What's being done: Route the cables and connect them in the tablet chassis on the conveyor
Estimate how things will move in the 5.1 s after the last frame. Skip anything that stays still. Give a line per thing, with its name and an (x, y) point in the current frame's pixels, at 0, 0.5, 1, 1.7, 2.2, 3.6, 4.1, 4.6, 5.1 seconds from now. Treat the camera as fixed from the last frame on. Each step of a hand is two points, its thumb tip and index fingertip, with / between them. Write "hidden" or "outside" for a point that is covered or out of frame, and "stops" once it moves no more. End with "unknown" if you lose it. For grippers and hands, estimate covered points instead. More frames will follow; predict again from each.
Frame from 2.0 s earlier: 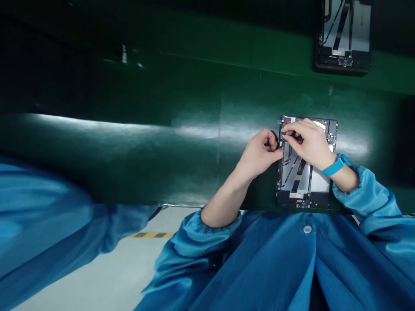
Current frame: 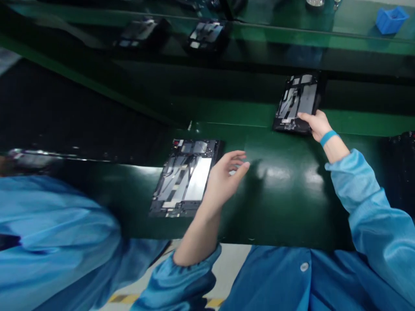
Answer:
open tablet chassis: (298, 104) (311, 191) stops
left hand: (250, 163)/(245, 154) (288, 179)/(288, 176) (282, 173)/(282, 179) (287, 179)/(285, 175) (287, 177)/(284, 177) (314, 171)/(316, 172) (316, 168)/(316, 171) (318, 164)/(319, 168) (318, 165)/(317, 169)
right hand: (299, 116)/(303, 113) (322, 189)/(330, 172) (302, 159)/(300, 163) (308, 178)/(307, 183) (310, 179)/(308, 183) (326, 170)/(328, 170) (326, 168)/(331, 168) (325, 165)/(329, 161) (324, 168)/(327, 165)

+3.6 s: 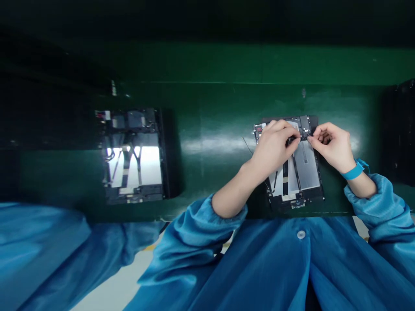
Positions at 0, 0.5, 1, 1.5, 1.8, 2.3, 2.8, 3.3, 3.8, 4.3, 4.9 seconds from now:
left hand: (295, 139)/(298, 141) (298, 136)/(299, 139) (301, 131)/(302, 136) (301, 132)/(300, 137) (302, 132)/(302, 137) (287, 133)/(290, 128) (254, 179)/(262, 176) (273, 185)/(264, 157) (271, 177)/(265, 158) (269, 172)/(264, 160) (267, 166)/(262, 154)
right hand: (310, 138)/(313, 138) (310, 136)/(317, 135) (308, 132)/(314, 126) (307, 135)/(312, 131) (305, 136)/(311, 131) (310, 135)/(314, 130) (270, 183)/(268, 185) (269, 166)/(271, 175) (268, 158)/(270, 167) (270, 156)/(269, 165) (267, 146)/(264, 155)

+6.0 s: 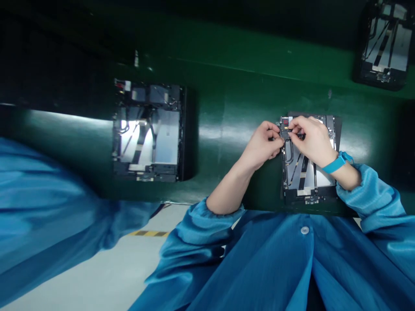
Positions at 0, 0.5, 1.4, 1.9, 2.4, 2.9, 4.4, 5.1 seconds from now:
open tablet chassis: (309, 159) (311, 159) (189, 125) (130, 125) stops
open tablet chassis: (386, 45) (386, 45) (386, 45) (349, 39) (315, 118) (310, 166) stops
left hand: (285, 143)/(276, 131) (288, 140)/(283, 131) (152, 109)/(132, 80) (154, 108)/(142, 88) (277, 127)/(274, 117) (291, 146)/(292, 145) (290, 141)/(285, 135) (291, 141)/(284, 135)
right hand: (294, 133)/(288, 132) (326, 146)/(335, 127) (321, 110)/(336, 87) (343, 65)/(356, 65) (319, 135)/(325, 125) (333, 135)/(328, 128) (318, 134)/(315, 132) (315, 151)/(307, 152)

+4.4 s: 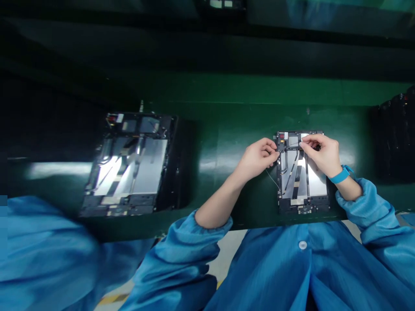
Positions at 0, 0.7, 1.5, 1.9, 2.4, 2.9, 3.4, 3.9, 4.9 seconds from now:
left hand: (280, 155)/(275, 151) (281, 155)/(274, 151) (278, 147)/(275, 153) (288, 155)/(287, 153) (297, 156)/(298, 151) (310, 148)/(311, 151) (310, 147)/(312, 151) (317, 148)/(317, 149) (310, 145)/(312, 150)
right hand: (303, 144)/(301, 143) (304, 160)/(296, 162) (306, 159)/(300, 160) (317, 148)/(310, 146) (326, 152)/(324, 150) (325, 151)/(327, 148) (327, 150)/(330, 146) (321, 146)/(329, 142) (317, 149)/(322, 142)

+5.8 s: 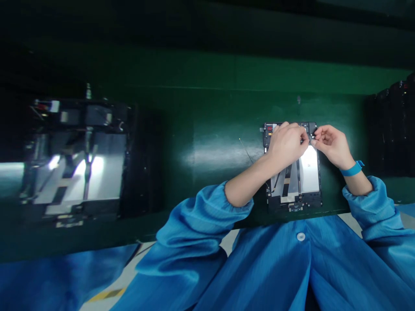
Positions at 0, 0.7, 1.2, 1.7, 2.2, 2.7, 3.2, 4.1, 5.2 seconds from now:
left hand: (303, 140)/(304, 144) (304, 139)/(305, 143) (246, 182)/(252, 178) (254, 180)/(261, 174) (262, 183)/(250, 156) (271, 184)/(264, 164) (270, 173)/(261, 162) (268, 164)/(261, 157) unknown
right hand: (308, 143)/(315, 135) (310, 143)/(314, 136) (304, 151)/(304, 145) (275, 180)/(270, 180) (282, 178)/(279, 185) (273, 165)/(268, 173) (270, 159)/(266, 167) (272, 149)/(266, 153) (290, 137)/(281, 128)

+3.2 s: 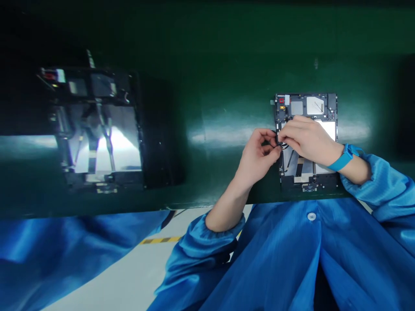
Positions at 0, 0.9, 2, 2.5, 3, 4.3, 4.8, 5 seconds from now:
open tablet chassis: (307, 143) (307, 143) (307, 143) (294, 139) (63, 128) outside hidden hidden
open tablet chassis: hidden hidden hidden hidden hidden (304, 142) (293, 135) (299, 128)
left hand: (282, 151)/(273, 139) (280, 141)/(272, 133) unknown
right hand: (282, 135)/(278, 144) (284, 124)/(277, 129) (305, 111)/(295, 99) (306, 159)/(323, 117) (298, 133)/(292, 125) (323, 150)/(328, 129) (304, 113)/(295, 114) (308, 100)/(300, 105)

